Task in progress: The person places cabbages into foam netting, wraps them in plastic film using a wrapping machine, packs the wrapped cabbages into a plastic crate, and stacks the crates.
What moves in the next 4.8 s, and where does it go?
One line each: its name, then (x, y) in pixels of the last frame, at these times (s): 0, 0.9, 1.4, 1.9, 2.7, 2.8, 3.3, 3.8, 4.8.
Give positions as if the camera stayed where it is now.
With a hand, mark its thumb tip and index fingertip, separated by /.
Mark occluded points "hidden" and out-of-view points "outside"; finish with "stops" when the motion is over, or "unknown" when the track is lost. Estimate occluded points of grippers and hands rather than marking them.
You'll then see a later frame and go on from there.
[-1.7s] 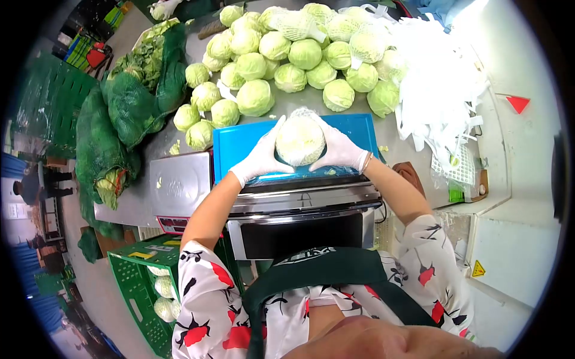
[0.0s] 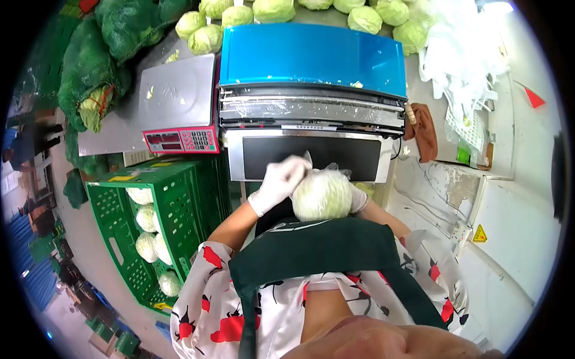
cabbage in white foam net: (322, 195) (128, 248) (171, 284) stops
cabbage in white foam net: outside outside outside outside (176, 85) (175, 85) (167, 76) (316, 49) (337, 37)
left hand: (306, 170)/(307, 167) (108, 260)/(111, 241) (116, 269)/(116, 273) (300, 16)/outside (180, 85)/(155, 87) (177, 85)/(152, 90) (179, 70)/(147, 86) (329, 63)/(293, 41) (284, 108)/(275, 44)
right hand: (315, 185)/(302, 181) outside outside outside (335, 66)/(331, 60) (331, 67)/(324, 62) (326, 59)/(315, 59) (327, 41)/(339, 29) (430, 115)/(429, 82)

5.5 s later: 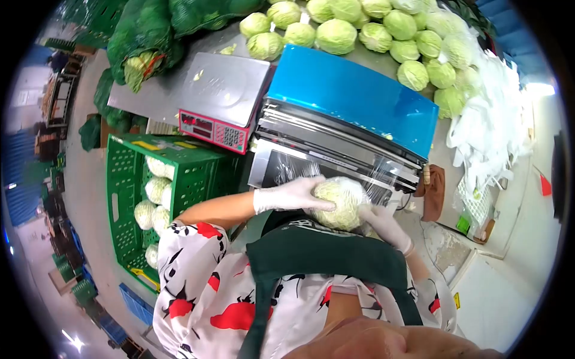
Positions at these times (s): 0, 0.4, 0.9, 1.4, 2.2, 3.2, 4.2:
cabbage in white foam net: (340, 203) (329, 195) (324, 214) (337, 224) (140, 166) stops
cabbage in white foam net: outside outside outside outside outside (389, 82) (369, 108)
left hand: (330, 207)/(331, 186) (300, 211)/(305, 193) (298, 213)/(300, 218) (333, 190)/(331, 177) (112, 185)/(113, 191) (367, 101)/(359, 65) (284, 151)/(296, 146)
right hand: (356, 209)/(352, 213) (350, 218)/(347, 207) (351, 228)/(349, 228) (314, 214)/(303, 210) (400, 25)/(419, 26) (394, 82)/(404, 75) (394, 184)/(391, 175)

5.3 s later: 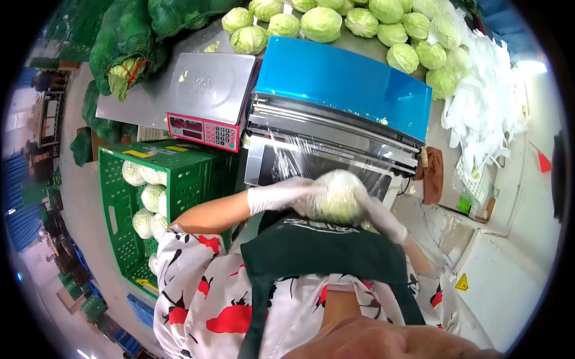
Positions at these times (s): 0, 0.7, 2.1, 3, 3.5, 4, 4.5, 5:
cabbage in white foam net: (339, 197) (326, 197) (127, 253) (162, 291) stops
green folding plastic crate: hidden hidden (262, 323) (262, 323) (269, 320) (274, 316) (265, 322) (195, 322)
left hand: (325, 188)/(324, 190) (279, 192)/(285, 174) (129, 300)/(126, 273) (246, 337)/(246, 334) (259, 338)/(264, 339) (261, 331)/(264, 336) (254, 342)/(254, 343) outside
right hand: (358, 190)/(345, 204) (379, 201)/(374, 206) (250, 200)/(249, 198) (177, 326)/(172, 324) (164, 287)/(156, 282) (166, 298)/(155, 292) (164, 303)/(167, 298) (184, 338)/(171, 339)

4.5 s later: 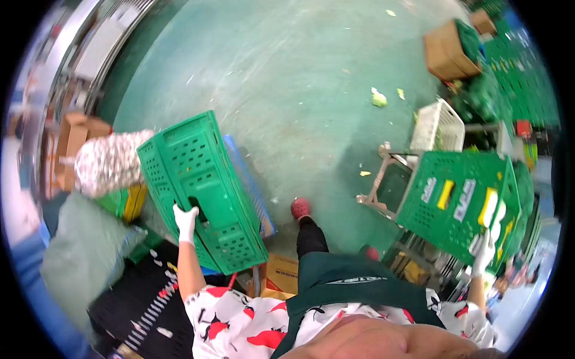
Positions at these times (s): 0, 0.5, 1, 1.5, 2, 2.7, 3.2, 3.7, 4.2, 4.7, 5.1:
green folding plastic crate: (201, 196) (362, 151) (492, 184) (475, 184) (473, 189) (479, 179) (484, 190) (482, 186) (480, 185) (489, 195) (487, 200)
left hand: (194, 209)/(182, 202) (436, 266)/(455, 238) (517, 243)/(530, 230) (502, 222)/(510, 210) (499, 223)/(508, 211) (537, 187)/(543, 184) (505, 234)/(507, 229) (506, 249)/(507, 240) (526, 229)/(527, 225) (528, 226)/(528, 222) (530, 232)/(533, 225)
right hand: (489, 233)/(484, 232) (488, 278)/(500, 271) (465, 306)/(466, 304) (465, 306)/(466, 305) (496, 259)/(495, 256) (502, 226)/(505, 220) (516, 254)/(514, 244) (528, 203)/(536, 193) (496, 249)/(497, 243) (524, 248)/(522, 251) (531, 261)/(533, 258)

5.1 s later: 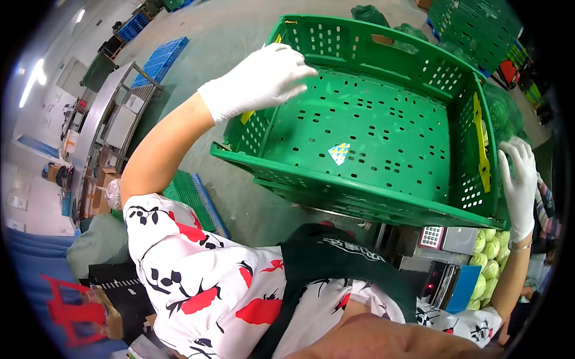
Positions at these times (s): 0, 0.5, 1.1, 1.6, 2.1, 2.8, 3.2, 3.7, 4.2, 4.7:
green folding plastic crate: (359, 135) (365, 129) (375, 137) (374, 124) (351, 108) (351, 108) (351, 108) (389, 124) (412, 130) (441, 136)
left hand: (297, 84)/(306, 72) (228, 80)/(233, 49) (227, 158)/(237, 125) (237, 166)/(255, 138) (296, 134)/(312, 129) (403, 274)/(407, 268) (534, 155)/(536, 144) (448, 54)/(433, 41) (448, 51)/(436, 40) unknown
right hand: (506, 156)/(508, 146) (496, 158)/(505, 137) (257, 137)/(242, 110) (247, 133)/(235, 106) (458, 124)/(467, 92) (473, 334)/(472, 330) (516, 276)/(517, 267) (488, 131)/(492, 140) (509, 135)/(506, 149) (501, 308)/(505, 311)

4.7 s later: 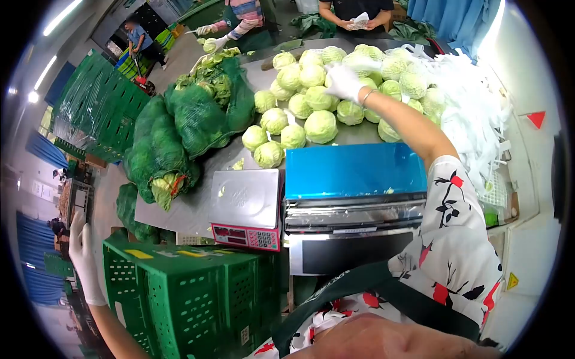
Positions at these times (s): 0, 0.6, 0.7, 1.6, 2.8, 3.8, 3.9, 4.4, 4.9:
cabbage in white foam net: (359, 64) (357, 62) (359, 61) (361, 170) (358, 166) (363, 258) (365, 257) (360, 281) (372, 290)
left hand: (84, 227)/(79, 212) (322, 205)/(321, 182) (326, 203)/(323, 183) (347, 179)/(327, 159) (356, 189)/(342, 145) (341, 278)/(337, 261) (325, 276)/(335, 263) (350, 287)/(348, 288) (373, 256)/(381, 234)
right hand: (325, 88)/(328, 72) (353, 74)/(352, 52) (353, 66)/(353, 52) (383, 169)/(387, 163) (368, 188)/(365, 150) (384, 269)/(380, 265) (391, 265)/(393, 258) (374, 285)/(376, 287) (364, 270)/(347, 275)

